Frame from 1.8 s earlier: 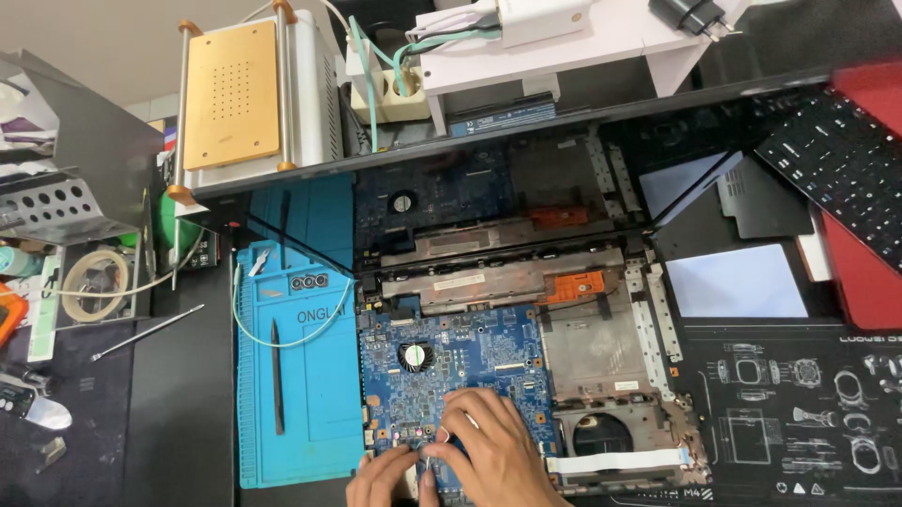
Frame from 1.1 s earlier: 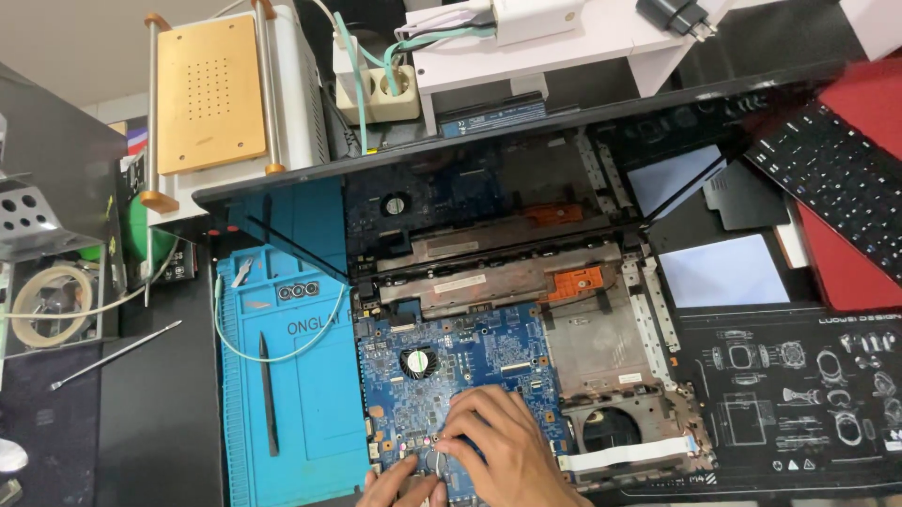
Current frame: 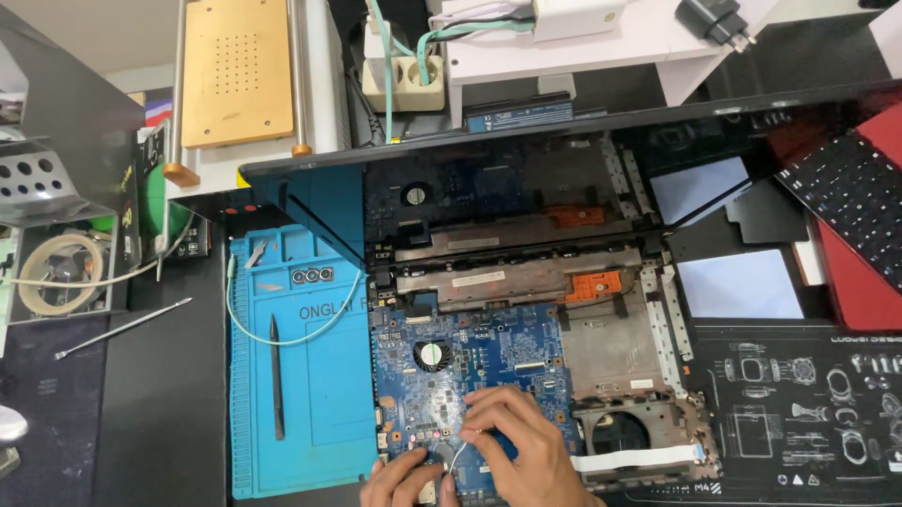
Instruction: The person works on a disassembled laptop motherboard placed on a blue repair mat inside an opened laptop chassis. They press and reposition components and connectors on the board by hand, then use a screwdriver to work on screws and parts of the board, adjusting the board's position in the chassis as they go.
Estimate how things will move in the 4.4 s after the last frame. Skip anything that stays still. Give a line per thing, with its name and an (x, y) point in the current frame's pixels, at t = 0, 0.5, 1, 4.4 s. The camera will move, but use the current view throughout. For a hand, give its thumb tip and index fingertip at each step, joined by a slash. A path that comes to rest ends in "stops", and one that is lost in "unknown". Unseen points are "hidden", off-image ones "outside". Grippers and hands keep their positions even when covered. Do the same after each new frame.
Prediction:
left hand: (448, 478)/(437, 470) (442, 472)/(429, 466) (437, 471)/(428, 465) (437, 471)/(406, 445)
right hand: (468, 434)/(475, 434) (470, 437)/(477, 429) (481, 461)/(477, 445) (461, 459)/(449, 441)

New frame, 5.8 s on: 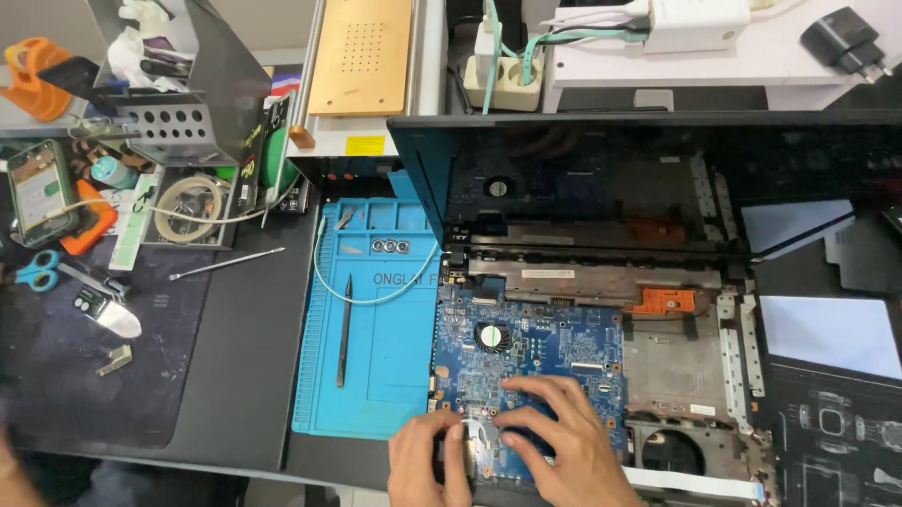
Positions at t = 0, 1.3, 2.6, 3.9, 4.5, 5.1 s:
left hand: (455, 425)/(454, 420) (482, 465)/(477, 432) (489, 399)/(491, 381) stops
right hand: (507, 436)/(504, 422) (505, 442)/(511, 418) (587, 376)/(592, 361) (598, 386)/(596, 370) (597, 373)/(599, 362) (620, 386)/(612, 371)

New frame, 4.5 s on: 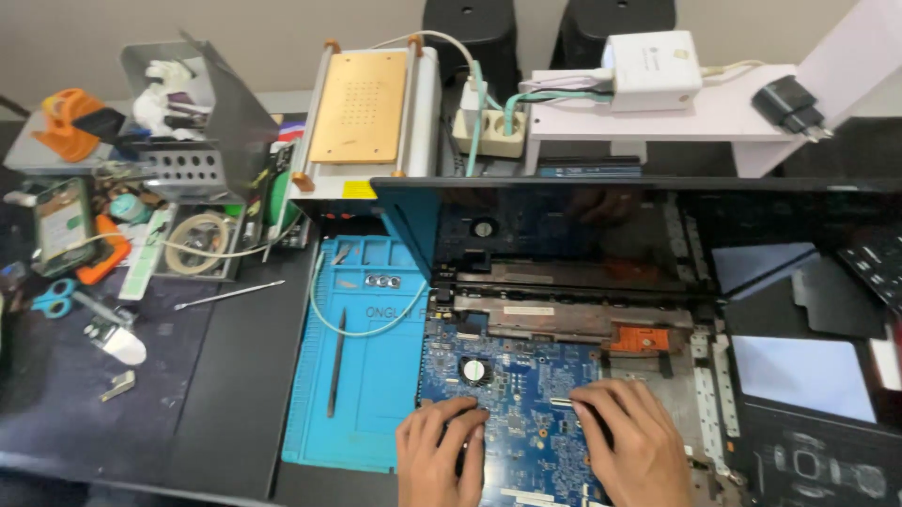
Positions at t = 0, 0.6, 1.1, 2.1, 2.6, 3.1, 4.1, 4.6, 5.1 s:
left hand: (476, 428)/(480, 413) (478, 429)/(481, 412) (482, 424)/(485, 409) (473, 423)/(475, 409) (479, 446)/(481, 435) (500, 444)/(501, 432) unknown
right hand: (581, 407)/(582, 396) (603, 420)/(596, 406) (594, 430)/(591, 418) (590, 427)/(588, 418) (583, 402)/(584, 391) (583, 399)/(584, 392) (583, 391)/(587, 384) (580, 402)/(579, 394) (590, 407)/(583, 377)

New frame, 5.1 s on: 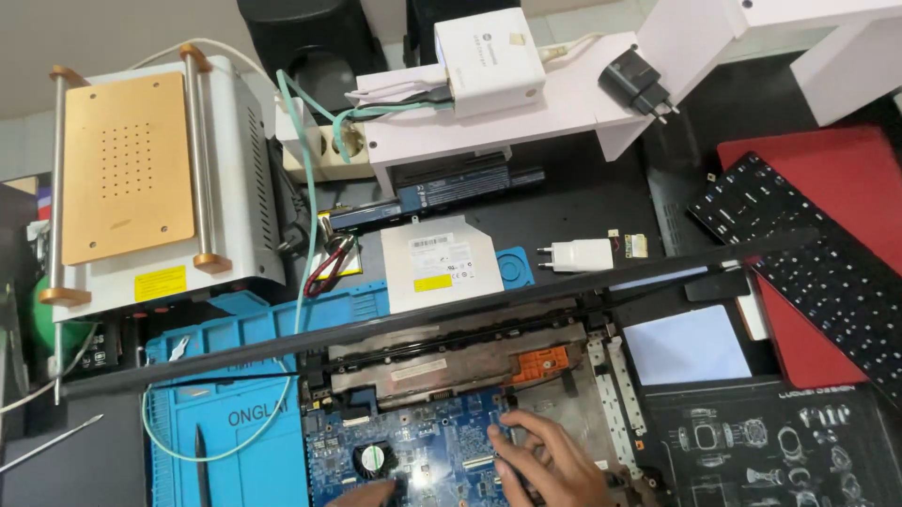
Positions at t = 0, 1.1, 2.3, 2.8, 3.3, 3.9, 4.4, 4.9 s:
right hand: (502, 461)/(489, 428) (500, 474)/(488, 433) (498, 475)/(500, 409) (497, 485)/(494, 406) (489, 488)/(496, 403) (498, 486)/(503, 401) stops

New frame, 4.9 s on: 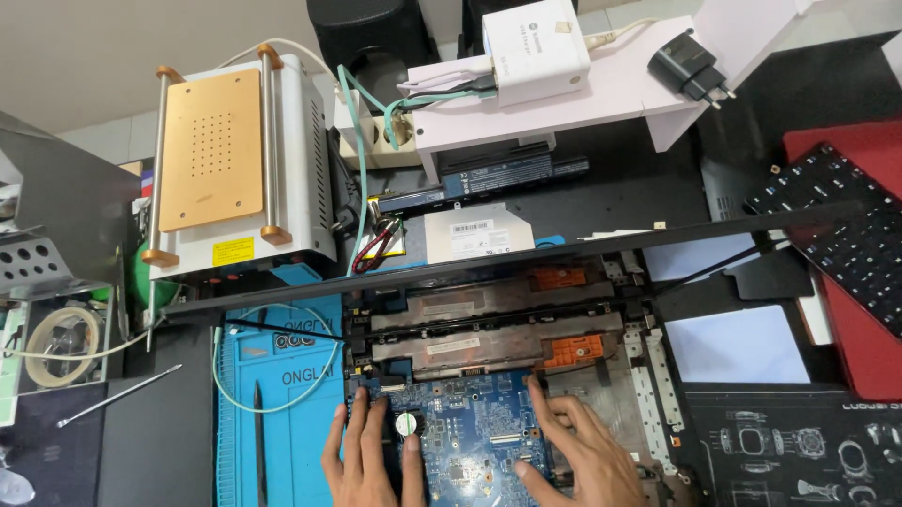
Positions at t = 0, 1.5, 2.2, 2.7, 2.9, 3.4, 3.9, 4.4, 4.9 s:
left hand: (410, 439)/(376, 403) (406, 445)/(389, 403) (417, 449)/(397, 403) (475, 470)/(442, 410) (476, 473)/(443, 410) (476, 476)/(440, 414) (458, 484)/(412, 425) (435, 489)/(393, 435) (416, 466)/(383, 410)
right hand: (521, 463)/(533, 380) (519, 459)/(530, 380) (526, 462)/(539, 377) (520, 467)/(535, 378) (520, 471)/(536, 376) (516, 474)/(533, 376) (505, 475)/(534, 374) (431, 481)/(440, 396) (426, 469)/(435, 389)

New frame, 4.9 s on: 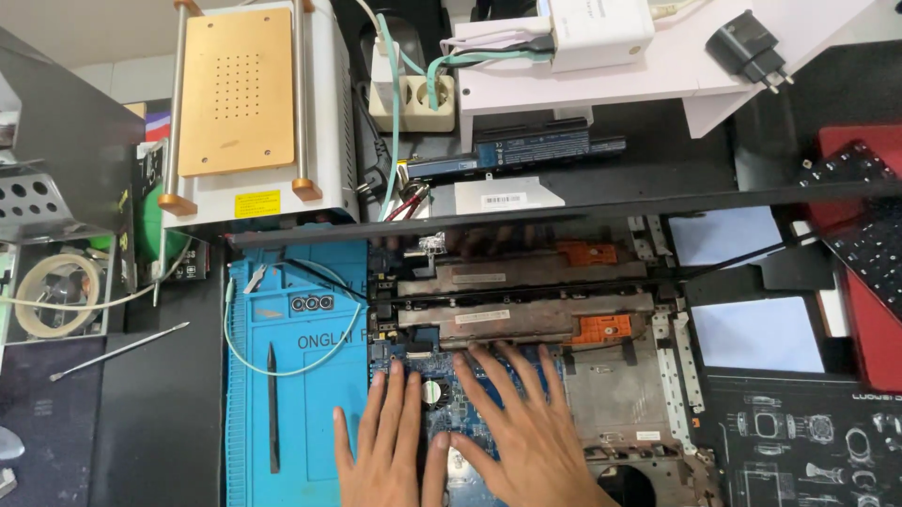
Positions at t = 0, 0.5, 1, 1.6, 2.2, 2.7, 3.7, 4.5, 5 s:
left hand: (439, 434)/(407, 376) (460, 410)/(433, 358) (420, 360)/(410, 315) (408, 373)/(415, 343) (449, 418)/(441, 384) (471, 426)/(451, 381) (376, 477)/(357, 438) (362, 483)/(359, 440) (380, 464)/(373, 460)
right hand: (453, 437)/(465, 357) (463, 420)/(462, 349) (448, 426)/(454, 341) (494, 418)/(503, 353) (498, 411)/(503, 353) (540, 425)/(551, 357) (568, 414)/(569, 354) (550, 418)/(561, 351) (555, 420)/(564, 356)

